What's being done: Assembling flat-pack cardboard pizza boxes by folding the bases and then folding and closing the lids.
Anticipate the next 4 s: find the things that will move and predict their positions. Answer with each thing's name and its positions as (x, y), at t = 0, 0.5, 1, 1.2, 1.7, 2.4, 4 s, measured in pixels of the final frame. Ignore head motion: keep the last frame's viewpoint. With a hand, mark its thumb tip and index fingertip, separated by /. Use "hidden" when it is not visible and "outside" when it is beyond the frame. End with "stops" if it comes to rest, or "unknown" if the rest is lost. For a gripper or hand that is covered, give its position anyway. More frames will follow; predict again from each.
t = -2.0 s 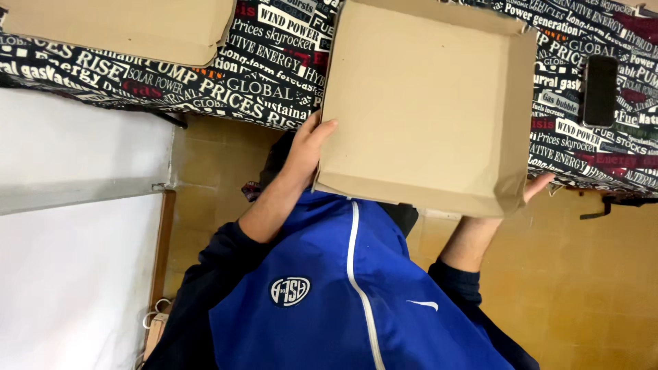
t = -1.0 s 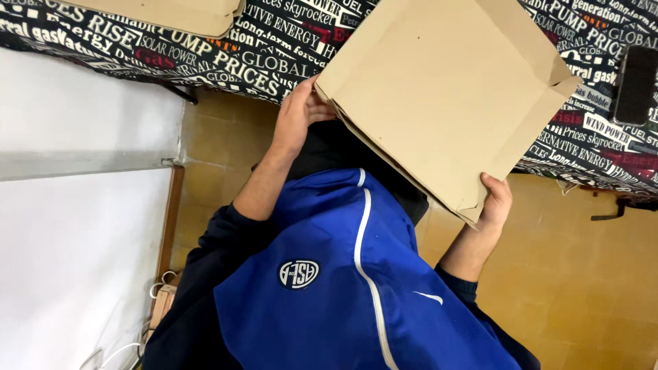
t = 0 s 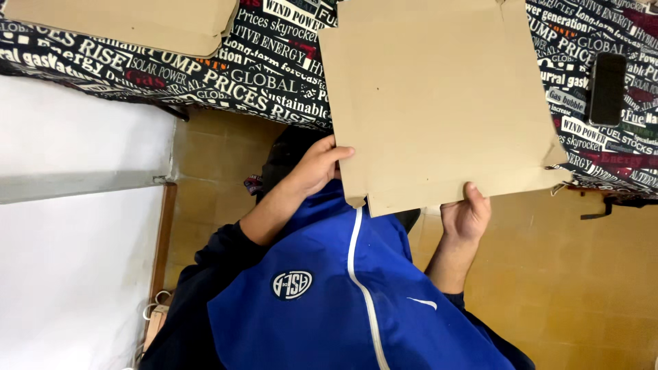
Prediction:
brown cardboard pizza box: (440, 101) (400, 84) (227, 16) outside outside outside outside
left hand: (354, 147)/(357, 142) (329, 112)/(334, 106) (127, 34)/(111, 7) outside (100, 1)/outside (101, 1)/outside outside
right hand: (472, 184)/(482, 161) (466, 166)/(468, 140) (428, 153)/(416, 133) (418, 156)/(406, 140) (401, 158)/(389, 146) (405, 160)/(393, 151) (400, 160)/(388, 157)

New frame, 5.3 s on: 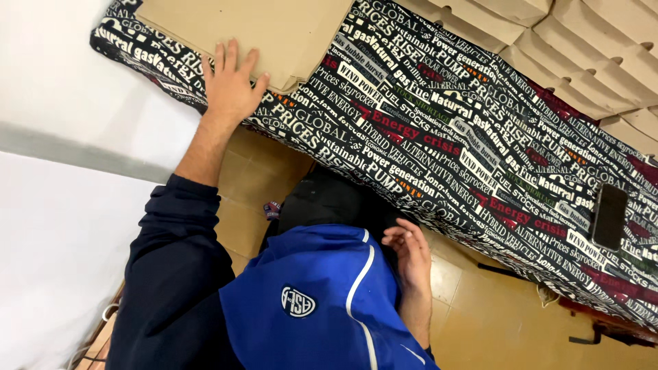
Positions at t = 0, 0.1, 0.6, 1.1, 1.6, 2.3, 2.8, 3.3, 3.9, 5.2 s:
left hand: (267, 74)/(255, 48) (267, 73)/(256, 49) outside outside outside outside outside unknown
right hand: (408, 234)/(399, 221) (411, 237)/(404, 223) (464, 207)/(465, 196) (438, 161)/(442, 153) (441, 162)/(445, 154) (441, 158)/(444, 150) (445, 154)/(446, 148) (448, 161)/(449, 155) (480, 174)/(482, 166) (492, 176)/(485, 171)

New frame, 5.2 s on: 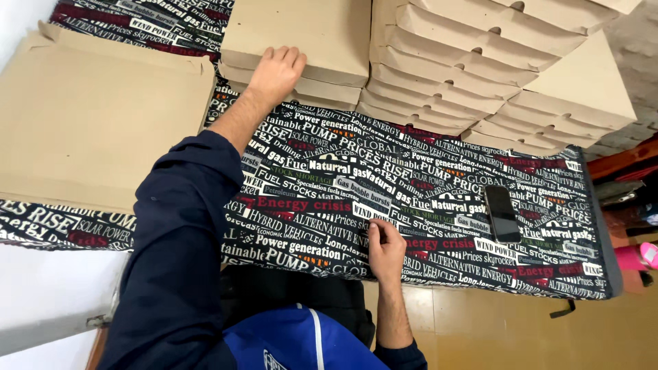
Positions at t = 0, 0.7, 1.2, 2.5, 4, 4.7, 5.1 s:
brown cardboard pizza box: (298, 33) (294, 44) (284, 78) (349, 191) (323, 208) (328, 203) (344, 205)
left hand: (287, 72)/(300, 53) (287, 76)/(299, 61) (291, 135)/(296, 123) (265, 175)/(260, 139) (249, 176)/(254, 166) (254, 167)/(255, 147) (255, 168)/(262, 150)
right hand: (374, 225)/(370, 221) (375, 225)/(370, 222) (364, 165)/(345, 161) (374, 242)/(391, 228) (387, 230)/(399, 222) (400, 240)/(412, 223) (385, 243)/(404, 220)

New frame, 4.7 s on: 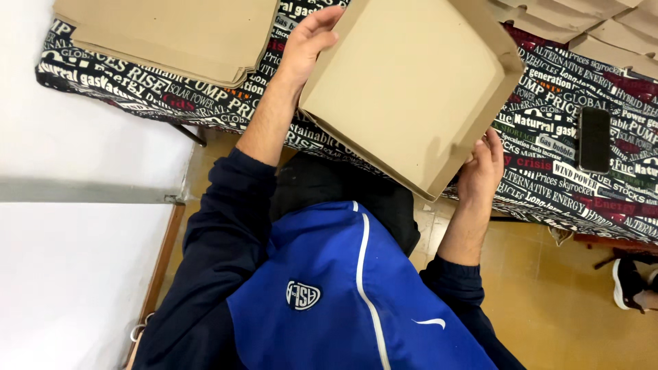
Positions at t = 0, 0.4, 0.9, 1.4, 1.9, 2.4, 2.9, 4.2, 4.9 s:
brown cardboard pizza box: (409, 90) (431, 89) (439, 83) (430, 84) (425, 83) (388, 99) (429, 95) (419, 88) (410, 92)
left hand: (337, 38)/(341, 12) (349, 23)/(358, 4) (327, 92)/(328, 59) (312, 109)/(310, 76) (304, 98)/(304, 75) (307, 91)/(301, 77) (367, 120)/(351, 106) (342, 100)/(329, 86) (301, 75)/(289, 61)
right hand: (478, 142)/(493, 128) (461, 144)/(485, 124) (467, 143)/(496, 123) (465, 138)/(495, 122) (462, 138)/(496, 123) (490, 132)/(472, 114) (485, 130)/(482, 120) (532, 156)/(498, 110) (470, 141)/(478, 118)

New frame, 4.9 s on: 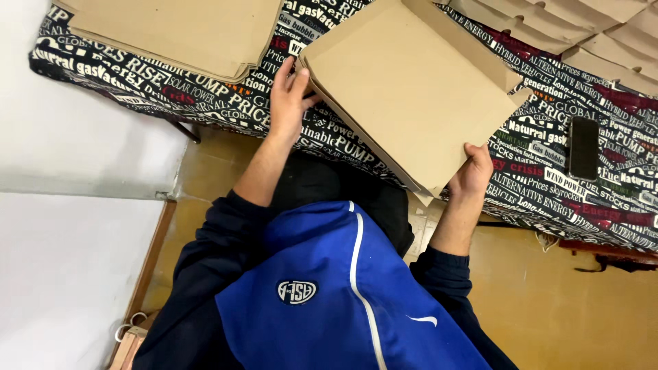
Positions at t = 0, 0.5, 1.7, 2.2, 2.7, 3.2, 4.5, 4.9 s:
brown cardboard pizza box: (411, 95) (406, 93) (420, 95) (411, 108) (400, 112) (388, 123) (381, 66) (403, 80)
left hand: (304, 73)/(292, 58) (299, 70)/(298, 64) (323, 92)/(332, 92) (299, 64)/(308, 62) (283, 73)/(292, 68) (276, 71)/(296, 83) (319, 110)/(324, 100) (318, 118)/(330, 115)
right hand: (467, 145)/(475, 123) (466, 145)/(471, 128) (485, 147)/(486, 121) (490, 154)/(489, 129) (488, 151)/(486, 127) (485, 152)/(484, 129) (440, 133)/(444, 118) (446, 149)/(437, 124)

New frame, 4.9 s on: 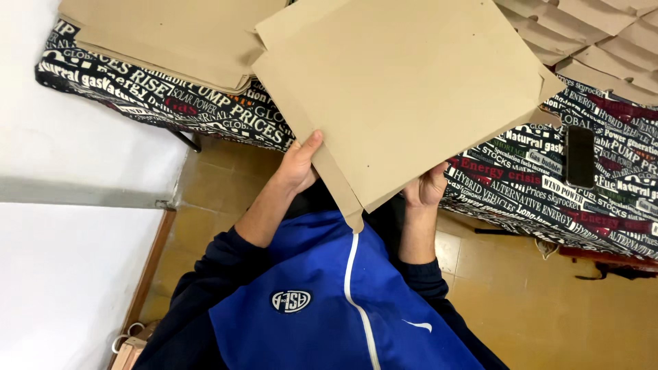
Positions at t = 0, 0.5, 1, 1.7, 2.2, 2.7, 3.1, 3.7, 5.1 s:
brown cardboard pizza box: (401, 92) (259, 45) (192, 29) (194, 9) stops
left hand: (318, 130)/(329, 127) (199, 51)/(215, 42) (166, 29)/(168, 28) (223, 62)/(202, 39) (251, 75)/(226, 51) (316, 20)/outside unknown
right hand: (443, 160)/(434, 135) (437, 141)/(423, 132) (438, 141)/(425, 134) (434, 142)/(424, 137) (431, 146)/(422, 139) (430, 148)/(420, 142) (434, 146)/(422, 139) (426, 94)/(414, 95) (457, 122)/(479, 101)

